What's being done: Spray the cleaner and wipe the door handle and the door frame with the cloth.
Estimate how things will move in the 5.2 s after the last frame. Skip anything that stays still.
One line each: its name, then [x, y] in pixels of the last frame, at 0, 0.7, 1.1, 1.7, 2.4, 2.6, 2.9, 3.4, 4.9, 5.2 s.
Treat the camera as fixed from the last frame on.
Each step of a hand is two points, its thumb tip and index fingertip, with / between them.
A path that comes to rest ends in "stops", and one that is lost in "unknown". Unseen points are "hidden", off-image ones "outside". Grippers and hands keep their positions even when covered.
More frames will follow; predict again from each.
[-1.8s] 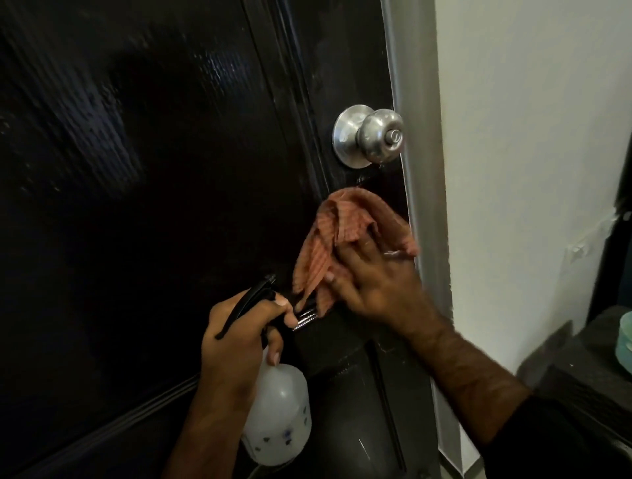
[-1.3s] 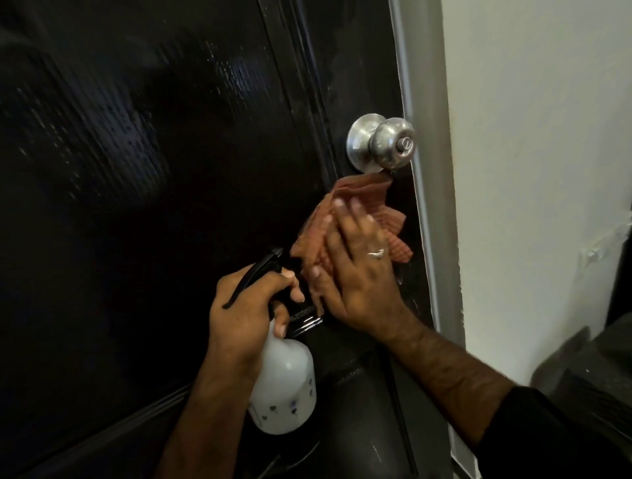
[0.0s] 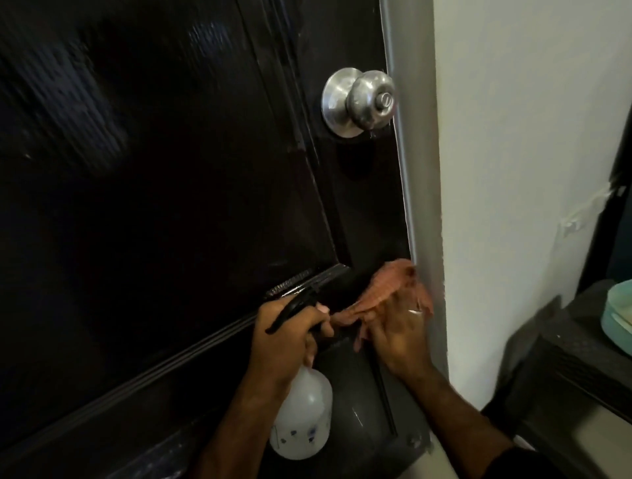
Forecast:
white spray bottle with black trigger: [301, 393] [307, 398] [296, 416] outside outside [301, 462] outside outside outside outside
orange checked cloth: [391, 288] [401, 320] [399, 265] [334, 361] [377, 345] [381, 343] [347, 353] [183, 450] [194, 452] [147, 476]
left hand: [323, 308]/[326, 327] [325, 319]/[325, 328] [310, 336]/[308, 342] [227, 439]/[221, 468] [297, 399]/[294, 425] [313, 383]/[312, 397] [238, 430]/[243, 444] outside outside outside
right hand: [375, 305]/[383, 283] [364, 331]/[389, 306] [374, 282]/[401, 254] [315, 393]/[328, 359] [359, 376]/[365, 356] [359, 366]/[372, 355] [334, 371]/[336, 352] outside/[152, 478] outside/[192, 455] outside

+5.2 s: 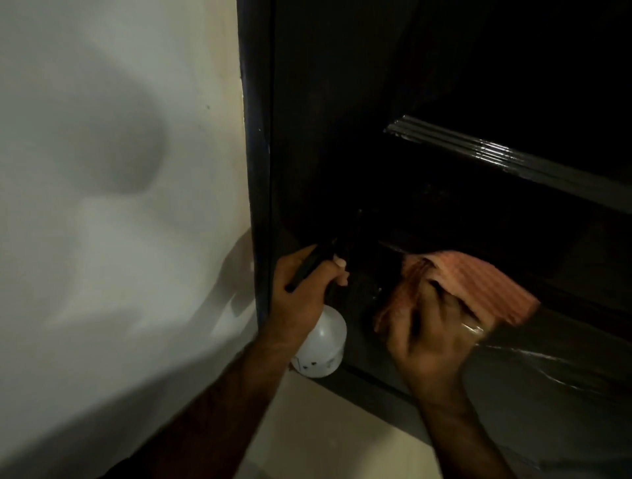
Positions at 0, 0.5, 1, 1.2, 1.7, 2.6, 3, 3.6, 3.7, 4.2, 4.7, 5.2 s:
white spray bottle with black trigger: [322, 328] [302, 354] [305, 381] [318, 371] [306, 345] [249, 416] [268, 405] [262, 380] [258, 383] [259, 384] [260, 386] [271, 398]
orange checked cloth: [456, 281] [427, 314] [426, 333] [449, 278] [381, 247] [285, 301] [297, 229] [287, 291] [282, 337] [279, 324] [283, 358] [296, 364]
left hand: [335, 260]/[342, 265] [317, 287]/[318, 291] [331, 323]/[326, 323] [336, 313]/[340, 321] [301, 304]/[305, 305] [253, 365]/[261, 368] [264, 365]/[268, 357] [267, 370]/[266, 362] [265, 371]/[263, 362] [265, 380]/[262, 366] [268, 381]/[266, 365] [280, 388]/[277, 385]
right hand: [399, 294]/[410, 271] [400, 332]/[413, 309] [403, 344]/[419, 315] [389, 312]/[399, 285] [359, 283]/[360, 263] [308, 329]/[278, 308] [276, 297]/[270, 261] [291, 344]/[272, 322] [299, 351]/[287, 335] [283, 355]/[280, 334] [291, 379]/[279, 362] [316, 384]/[304, 365]

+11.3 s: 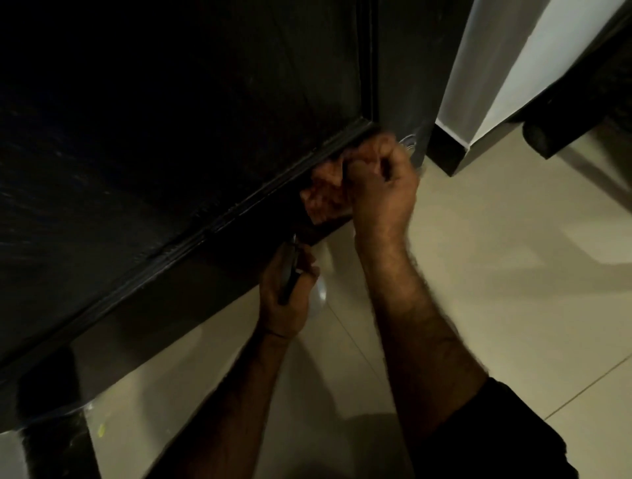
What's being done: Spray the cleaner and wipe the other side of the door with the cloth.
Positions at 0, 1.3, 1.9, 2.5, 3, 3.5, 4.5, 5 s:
white spray bottle with black trigger: [312, 291] [317, 278] [320, 266] [307, 255] [324, 211] [339, 143] hidden hidden
orange checked cloth: [338, 181] [387, 160] [412, 168] [404, 112] [443, 92] [444, 44] hidden hidden
left hand: [312, 266]/[310, 253] [347, 196]/[349, 213] [357, 181]/[335, 186] [352, 159]/[334, 154] [387, 112]/[395, 117] [420, 3]/outside unknown
right hand: [359, 164]/[357, 158] [394, 165]/[401, 136] [409, 152]/[400, 156] [404, 123]/[416, 106] [447, 96]/[418, 90] [434, 66]/[445, 55] unknown

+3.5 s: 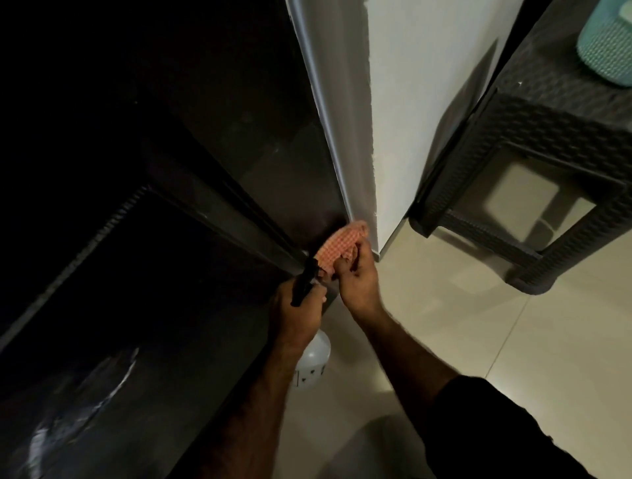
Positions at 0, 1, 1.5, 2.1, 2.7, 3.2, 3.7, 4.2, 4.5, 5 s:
white spray bottle with black trigger: [313, 347] [262, 379] [259, 372] [259, 360] [233, 415] [251, 465] outside outside outside outside
orange checked cloth: [341, 245] [278, 197] [279, 145] [287, 95] [170, 92] [299, 302] [231, 274] [165, 352] [188, 347] [112, 406]
left hand: [324, 285]/[315, 287] [266, 288]/[253, 289] [262, 274]/[258, 281] [259, 252]/[250, 259] [213, 319]/[203, 318] [239, 388]/[231, 392] [231, 402]/[230, 401] [188, 413]/[173, 415] [183, 414]/[170, 422] [156, 441]/[157, 432]
right hand: [339, 258]/[343, 246] [279, 214]/[292, 181] [281, 173]/[287, 141] [293, 133]/[305, 95] [166, 168]/[172, 137] [299, 296]/[300, 290] [219, 293]/[227, 279] [163, 338]/[162, 319] [193, 356]/[199, 337] [115, 380]/[105, 382]

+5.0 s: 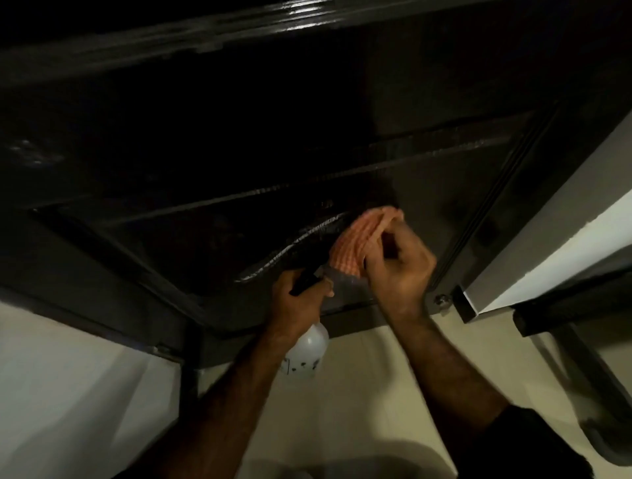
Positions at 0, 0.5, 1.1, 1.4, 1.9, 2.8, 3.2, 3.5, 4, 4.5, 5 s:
white spray bottle with black trigger: [307, 340] [278, 358] [265, 350] [255, 381] [214, 377] [171, 400] [160, 394] [162, 402] [163, 423] [181, 399] [246, 383]
orange checked cloth: [361, 237] [347, 316] [314, 218] [346, 301] [285, 294] [209, 282] [194, 330] [95, 267] [231, 344] [231, 341] [354, 306]
left hand: [331, 282]/[323, 281] [295, 302]/[291, 299] [283, 291]/[272, 281] [281, 322]/[272, 327] [227, 324]/[227, 331] [179, 347]/[176, 349] [151, 344]/[162, 345] [160, 350]/[161, 352] [169, 368]/[170, 370] [187, 346]/[191, 346] [264, 340]/[267, 343]
right hand: [374, 225]/[374, 221] [355, 312]/[354, 302] [305, 223]/[321, 205] [348, 308]/[348, 294] [292, 306]/[279, 292] [236, 281]/[205, 266] [234, 314]/[190, 315] [167, 257]/[117, 240] [270, 337]/[236, 332] [266, 335]/[233, 332] [381, 324]/[359, 305]

